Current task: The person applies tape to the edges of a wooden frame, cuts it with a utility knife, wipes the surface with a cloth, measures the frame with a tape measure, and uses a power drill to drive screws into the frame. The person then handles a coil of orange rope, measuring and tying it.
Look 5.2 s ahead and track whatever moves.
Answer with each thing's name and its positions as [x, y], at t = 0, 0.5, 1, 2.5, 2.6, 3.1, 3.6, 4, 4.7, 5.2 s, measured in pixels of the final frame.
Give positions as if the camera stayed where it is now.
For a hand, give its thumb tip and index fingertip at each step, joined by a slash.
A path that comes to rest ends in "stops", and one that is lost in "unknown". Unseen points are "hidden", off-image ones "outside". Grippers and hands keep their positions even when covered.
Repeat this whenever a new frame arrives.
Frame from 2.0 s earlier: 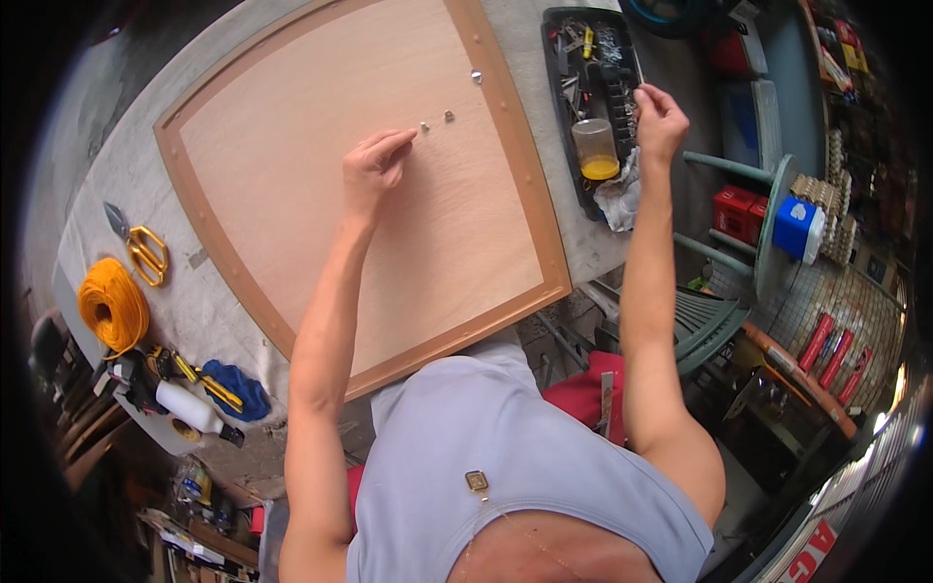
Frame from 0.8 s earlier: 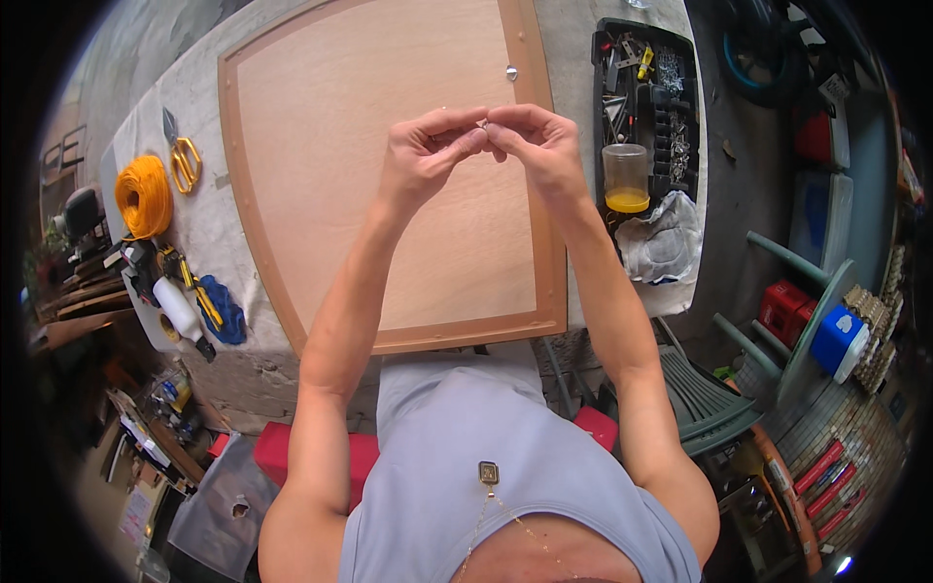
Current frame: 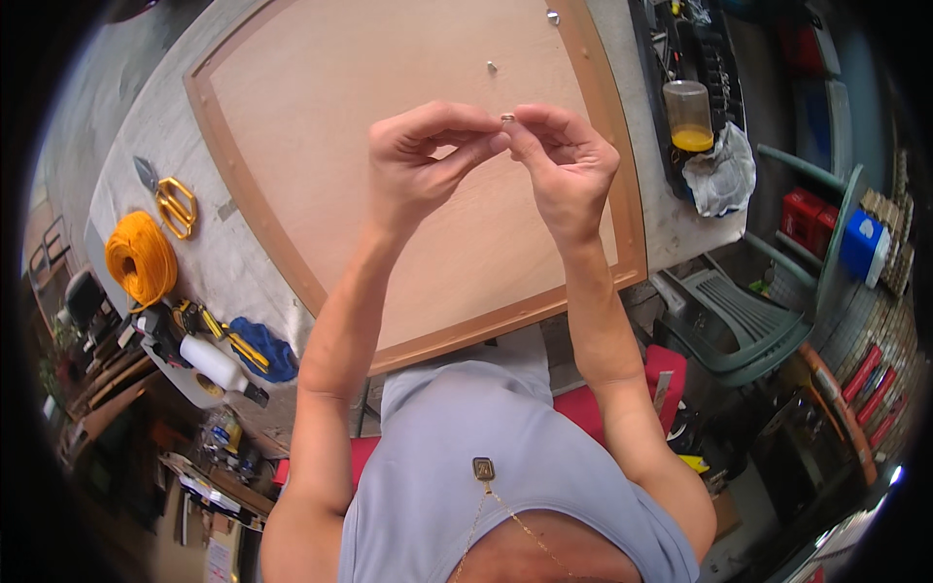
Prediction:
black and red cordless drill: [157, 329] [157, 329] hidden [163, 338] [166, 373] [524, 425] [623, 421] [591, 415] [579, 418] [605, 417]
small metal ring hanger: [507, 118] hidden hidden hidden hidden hidden hidden hidden [555, 306] [558, 305]
left hand: [499, 146]/[497, 124] [515, 177]/[518, 154] [548, 296]/[549, 293] [257, 419]/[259, 416] [256, 418]/[257, 414] [395, 324]/[393, 315] [535, 290]/[539, 288] [542, 293]/[542, 289] [546, 299]/[547, 293] [547, 300]/[554, 295]
right hand: [509, 129]/[514, 113] [543, 217]/[551, 207] [558, 343]/[570, 329] [185, 333]/[169, 329] [187, 361]/[169, 354] [501, 410]/[541, 388] [589, 428]/[612, 404] [560, 425]/[599, 394] [551, 428]/[592, 400] [593, 429]/[622, 385]

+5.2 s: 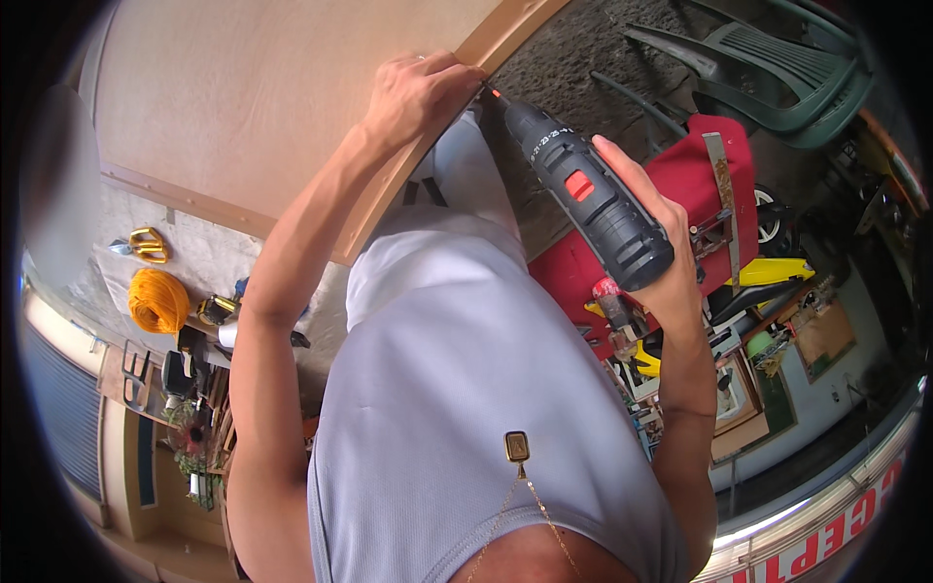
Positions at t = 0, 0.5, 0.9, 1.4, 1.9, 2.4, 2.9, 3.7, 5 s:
black and red cordless drill: [586, 197] [558, 202] [555, 195] [548, 206] [599, 86] [433, 14] [433, 14] [433, 14] hidden
left hand: [470, 86]/[476, 76] [473, 76]/[479, 75] [473, 73]/[483, 71] [480, 70]/[484, 68] outside outside outside unknown
right hand: [590, 226]/[601, 140] [573, 227]/[578, 136] [566, 226]/[571, 133] [555, 228]/[554, 126] [635, 94]/[537, 33] outside unknown

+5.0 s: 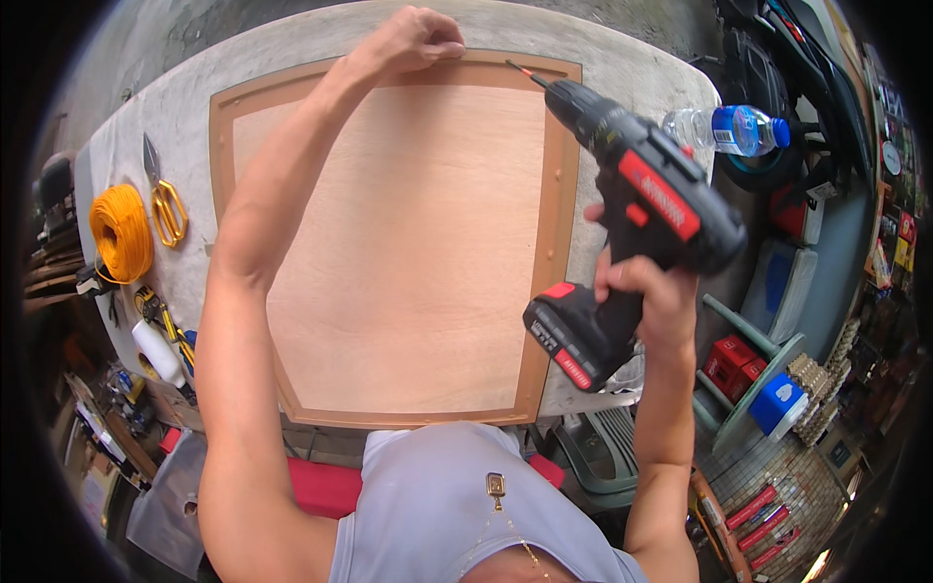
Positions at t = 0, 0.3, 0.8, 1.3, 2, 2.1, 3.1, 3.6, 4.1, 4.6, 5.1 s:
black and red cordless drill: [634, 211] [600, 152] [604, 138] [624, 24] outside outside outside [326, 8] [182, 274] [166, 252] [154, 235]
coil of orange rope: [121, 233] [121, 233] [121, 233] [121, 233] [121, 233] [121, 233] [121, 233] [121, 233] [116, 222] [53, 318] [268, 276]
left hand: [459, 49]/[456, 45] [465, 50]/[464, 45] [471, 52]/[468, 48] [466, 59]/[464, 50] [487, 63]/[464, 50] [487, 63]/[464, 51] [481, 58]/[474, 42] [207, 272]/[179, 274] [120, 223]/[117, 214] [88, 356]/[69, 326] [337, 354]/[282, 331]
right hand: [611, 272]/[610, 201] [581, 170]/[576, 134] [584, 164]/[581, 125] [621, 63]/[606, 42] [610, 22]/[596, 3] [603, 21]/[589, 0] [623, 5]/outside outside [188, 263]/[164, 279] [134, 311]/[115, 290] [394, 383]/[382, 384]

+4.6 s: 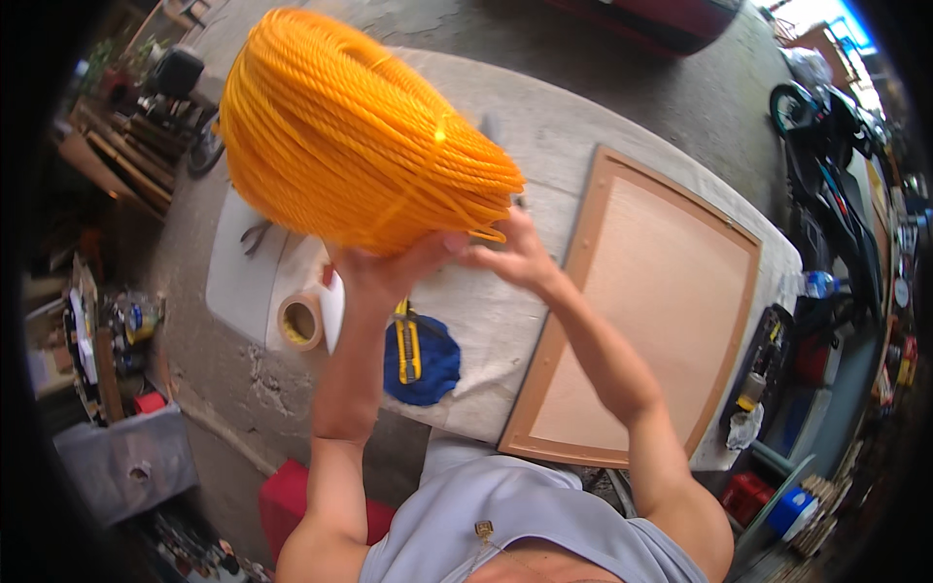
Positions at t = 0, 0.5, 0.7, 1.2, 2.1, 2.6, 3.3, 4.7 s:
black and red cordless drill: [510, 226] [462, 200] stops
coil of orange rope: [364, 134] [687, 298] [673, 325] [643, 339] [636, 332] [626, 323] stops
left hand: [461, 242]/[414, 175] [674, 366]/[683, 333] [668, 381]/[665, 341] [635, 385]/[641, 363] [595, 391]/[626, 357] [607, 435]/[622, 407] [626, 423]/[612, 422] [602, 447]/[598, 429]
right hand: [464, 253]/[450, 212] [686, 396]/[670, 400] [665, 385]/[652, 393] [652, 386]/[643, 398] [701, 384]/[684, 391] [699, 440]/[716, 424] [685, 446]/[682, 449] [637, 416]/[646, 396]

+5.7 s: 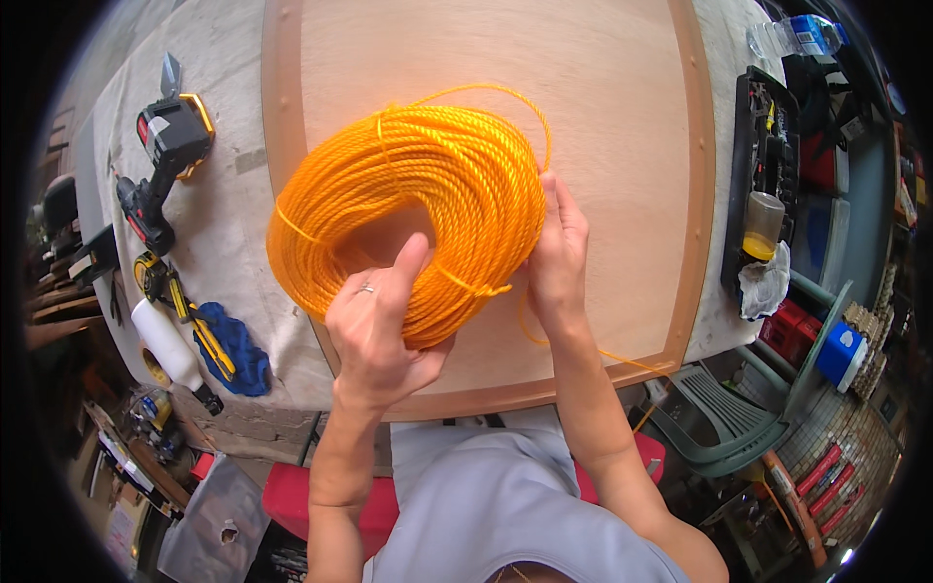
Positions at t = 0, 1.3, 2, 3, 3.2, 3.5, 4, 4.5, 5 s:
coil of orange rope: [405, 226] [377, 221] [413, 241] [363, 192] [358, 184] [346, 199] [372, 222] [307, 208] [191, 135]
left hand: [443, 310]/[418, 232] [416, 335]/[390, 247] [353, 343]/[407, 297] [449, 332]/[392, 221] [450, 287]/[399, 207] [432, 292]/[395, 226] [391, 330]/[394, 285] [294, 321]/[301, 259] [216, 252]/[174, 203]
right hand: [547, 175]/[509, 173] [510, 265]/[508, 229] [531, 155]/[525, 181] [772, 327]/[796, 295] [559, 275]/[570, 239] [489, 259]/[493, 234] [485, 187]/[488, 151] [783, 376]/[788, 360] [778, 457]/[780, 453]

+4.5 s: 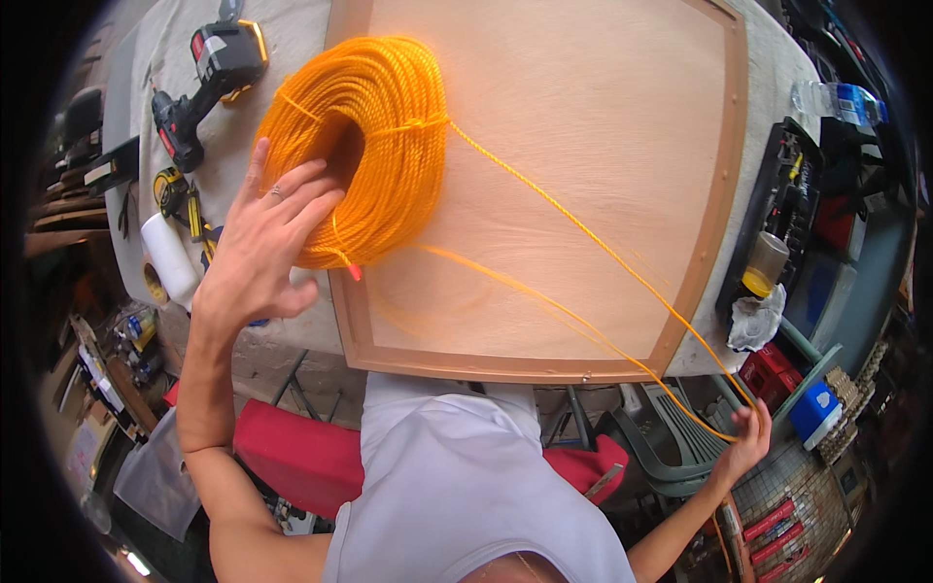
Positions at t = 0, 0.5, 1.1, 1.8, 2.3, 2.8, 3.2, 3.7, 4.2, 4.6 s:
coil of orange rope: [350, 150] [257, 62] [151, 65] [164, 54] stops
left hand: [313, 254]/[334, 197] [256, 173]/[225, 119] [162, 70]/[145, 56] [662, 183]/[674, 208] [710, 155]/[691, 197] outside outside outside outside outside
right hand: [755, 413]/[763, 399] [734, 492]/[736, 489] [814, 434]/[817, 403] [767, 193]/[768, 180] [753, 99]/[741, 86] [718, 76]/[708, 41] [714, 53]/[711, 47] outside/[671, 6] outside outside

